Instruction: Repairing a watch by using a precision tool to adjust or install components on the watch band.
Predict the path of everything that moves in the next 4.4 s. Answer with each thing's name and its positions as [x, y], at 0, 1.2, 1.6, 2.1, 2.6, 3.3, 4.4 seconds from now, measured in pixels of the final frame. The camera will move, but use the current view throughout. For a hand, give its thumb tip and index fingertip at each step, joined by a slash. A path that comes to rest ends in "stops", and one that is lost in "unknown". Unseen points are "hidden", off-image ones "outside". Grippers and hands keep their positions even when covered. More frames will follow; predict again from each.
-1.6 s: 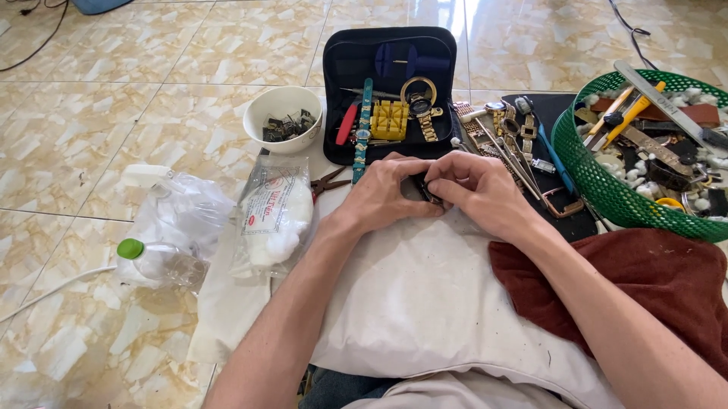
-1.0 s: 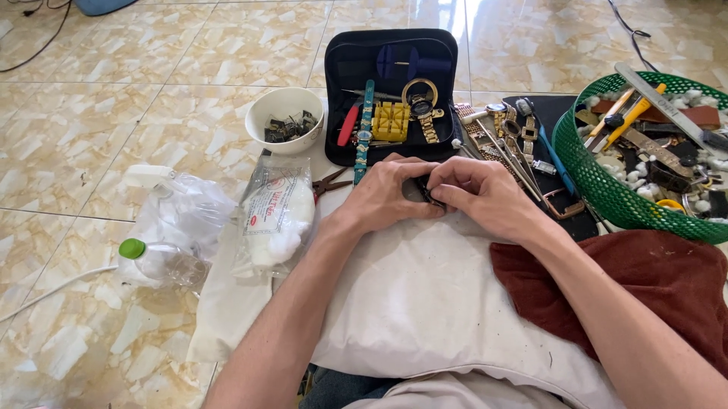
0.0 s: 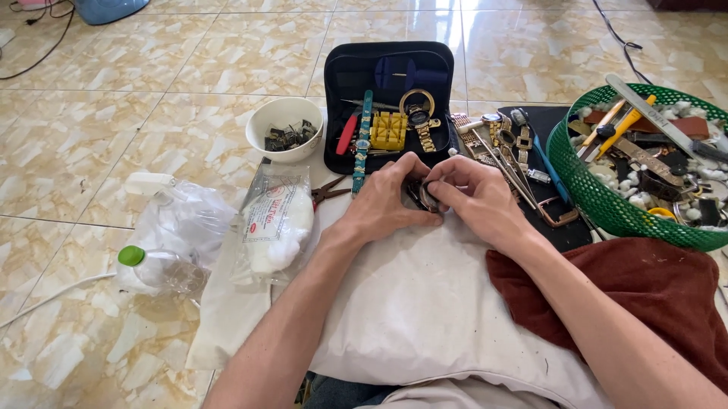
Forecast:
left hand: [439, 228]/[430, 178] [446, 219]/[433, 170] [444, 216]/[429, 180] stops
right hand: [430, 188]/[428, 179] [443, 177]/[439, 170] [437, 184]/[432, 177] [436, 187]/[431, 178] [435, 181]/[432, 172] [435, 184]/[433, 174] [434, 176]/[431, 169]

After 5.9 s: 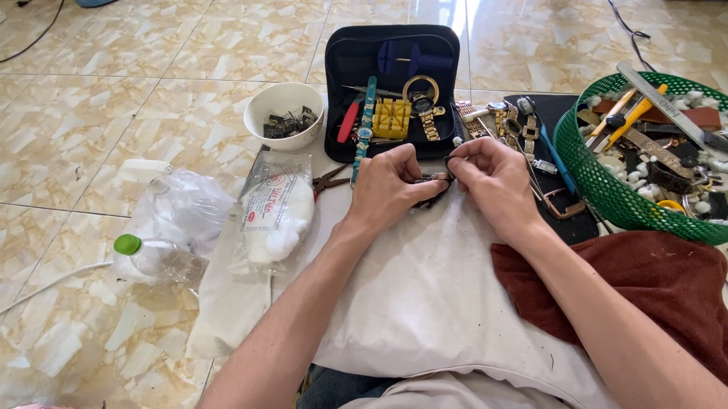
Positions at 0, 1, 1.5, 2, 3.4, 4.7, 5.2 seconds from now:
left hand: [441, 188]/[419, 181] [442, 189]/[421, 184] [436, 187]/[421, 185] [435, 188]/[421, 184] [438, 193]/[423, 183] [448, 170]/[450, 154] [442, 184]/[440, 148]

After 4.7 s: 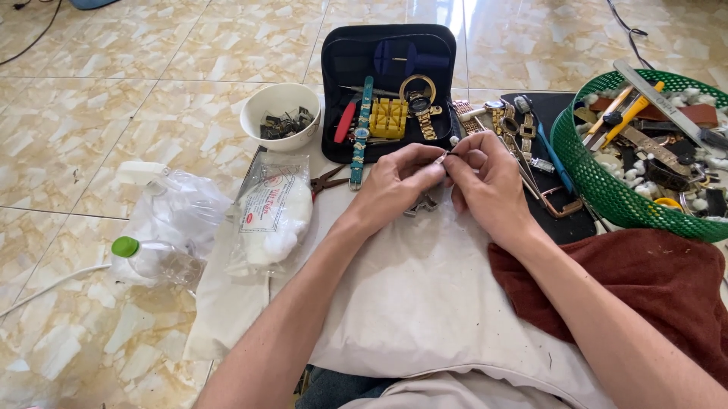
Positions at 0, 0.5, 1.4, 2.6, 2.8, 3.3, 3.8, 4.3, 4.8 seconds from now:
left hand: [445, 168]/[447, 152] [439, 182]/[437, 146] [434, 180]/[437, 162] [437, 181]/[438, 166] stops
right hand: [450, 159]/[453, 151] [456, 155]/[457, 148] [459, 154]/[456, 145] [462, 153]/[459, 146] [460, 152]/[457, 144] [455, 154]/[454, 146] [448, 159]/[446, 149] [442, 160]/[438, 150] [441, 161]/[439, 151]

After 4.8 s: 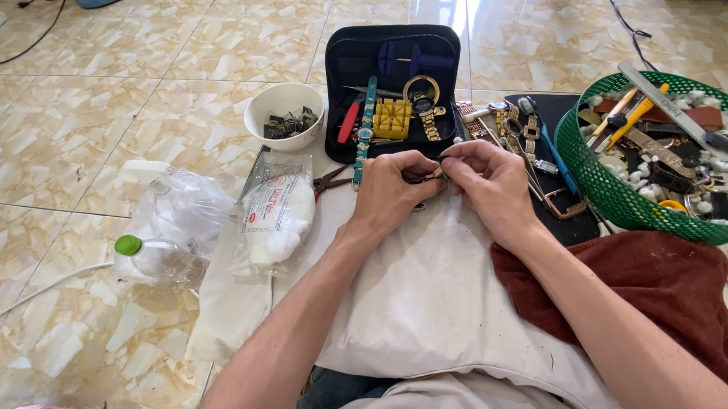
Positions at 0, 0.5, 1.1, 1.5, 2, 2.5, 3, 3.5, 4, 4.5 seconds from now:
white-dial metal wristwatch: [428, 176] [436, 178] [425, 182] [427, 182] [433, 180] [435, 178] [434, 177] [440, 174] [441, 173] [438, 166]
small black sandpaper strip: [440, 159] [452, 155] [436, 163] [441, 160] [447, 155] [447, 154] [445, 157] [454, 151] [450, 150] [456, 150]
left hand: [444, 186]/[439, 169] [447, 194]/[446, 163] [438, 182]/[440, 170] [439, 184]/[440, 170] [437, 185]/[441, 171] [437, 184]/[440, 171] [437, 184]/[439, 170] [436, 185]/[439, 172] [440, 186]/[439, 171] [429, 177]/[430, 156]
right hand: [445, 163]/[443, 153] [460, 154]/[458, 145] [446, 163]/[442, 152] [448, 164]/[442, 154] [453, 160]/[449, 148] [453, 157]/[448, 147] [452, 160]/[447, 150] [462, 154]/[458, 147] [455, 154]/[453, 146] [463, 149]/[463, 144]

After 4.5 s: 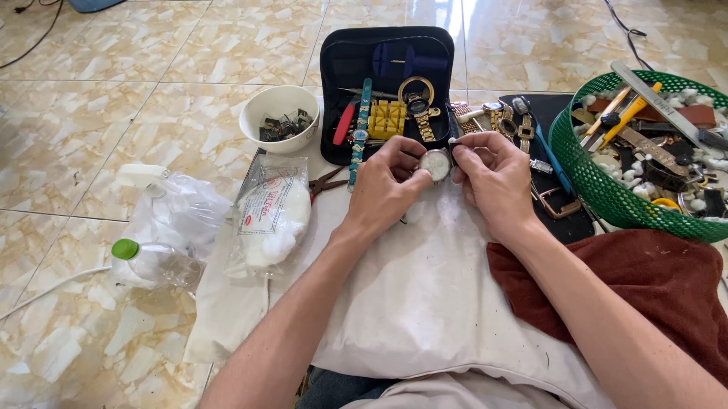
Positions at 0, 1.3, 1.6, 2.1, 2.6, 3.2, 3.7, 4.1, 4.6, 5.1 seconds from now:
white-dial metal wristwatch: [433, 166] [426, 178] stops
small black sandpaper strip: [452, 150] [444, 156] [440, 158] [437, 161] [441, 159] [432, 169] [433, 168] [455, 158] [442, 161] [442, 161]
left hand: [425, 177]/[425, 156] [443, 189]/[429, 168] [438, 184]/[428, 165] [438, 180]/[429, 166] [444, 186]/[431, 167] [444, 191]/[432, 171] [442, 190]/[428, 170] [438, 185]/[427, 167] [434, 187]/[426, 169] [431, 187]/[426, 173]
right hand: [459, 149]/[458, 143] [450, 162]/[448, 155] [449, 164]/[446, 156] [444, 166]/[440, 160] [448, 163]/[443, 155] [437, 172]/[430, 164] [437, 172]/[430, 162] [460, 159]/[457, 151] [450, 163]/[447, 156] [449, 164]/[445, 158]

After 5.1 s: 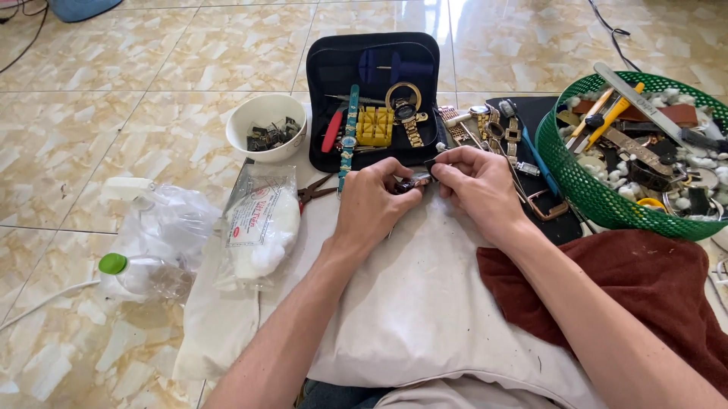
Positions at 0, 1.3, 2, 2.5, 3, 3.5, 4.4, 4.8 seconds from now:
white-dial metal wristwatch: [412, 182] [414, 185] [411, 191] [412, 187] [414, 186] [414, 183] [398, 175] [412, 160]
small black sandpaper strip: [430, 165] [433, 167] [425, 175] [428, 169] [431, 170] [438, 162] [456, 177] [456, 177]
metal tweezers with cotton tip: [442, 148] [442, 148] [442, 148] [442, 148] [442, 148] [442, 148] [461, 164] [457, 162]
left hand: [420, 191]/[414, 177] [419, 195]/[412, 184] [422, 198]/[414, 186] [422, 196]/[414, 185] [421, 198]/[413, 185] [421, 196]/[413, 182] [398, 162]/[391, 163] [402, 166]/[406, 156]
right hand: [437, 168]/[433, 162] [440, 170]/[435, 164] [433, 178]/[427, 171] [436, 173]/[431, 167] [440, 172]/[434, 167] [445, 164]/[440, 157] [469, 173]/[477, 170] [468, 168]/[469, 163]

